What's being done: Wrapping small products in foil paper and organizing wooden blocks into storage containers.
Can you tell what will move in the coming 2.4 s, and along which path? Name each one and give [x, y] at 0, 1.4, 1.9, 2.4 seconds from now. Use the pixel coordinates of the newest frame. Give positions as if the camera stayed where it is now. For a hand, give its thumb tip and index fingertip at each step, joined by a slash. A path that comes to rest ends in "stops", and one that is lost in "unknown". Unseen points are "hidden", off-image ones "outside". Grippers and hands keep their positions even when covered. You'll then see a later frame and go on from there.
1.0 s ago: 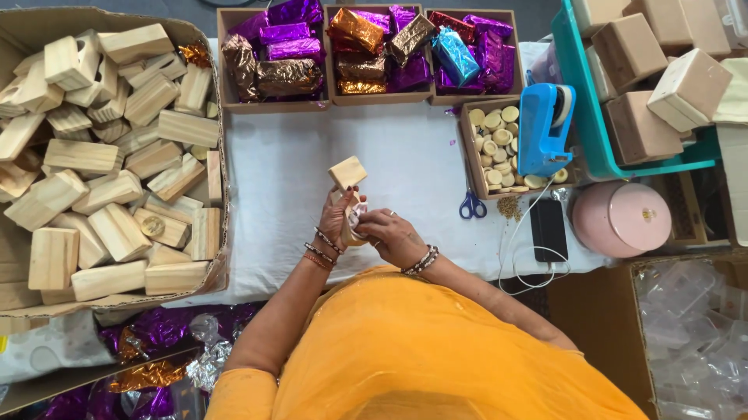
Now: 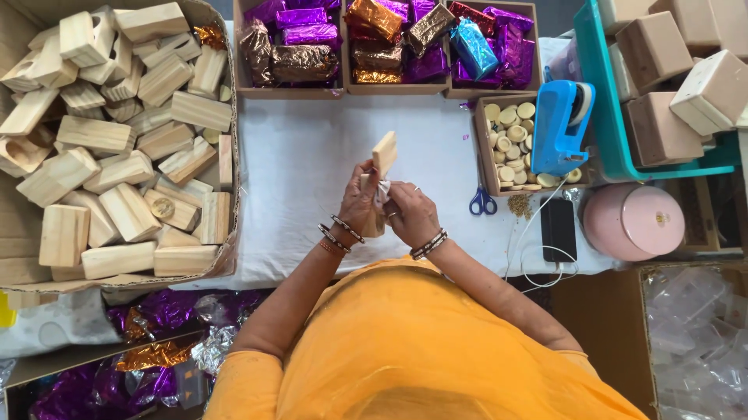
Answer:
wooden box with swivel lid: [376, 187] [384, 205] [366, 179] [373, 179]
small white cloth: [382, 194] [411, 152] [372, 203] [386, 224]
left hand: [372, 172]/[381, 161] [385, 189]/[393, 173] [367, 167]/[367, 152] [383, 173]/[379, 149]
right hand: [388, 202]/[387, 187] [416, 166]/[417, 151] [387, 216]/[375, 201] [382, 216]/[376, 211]

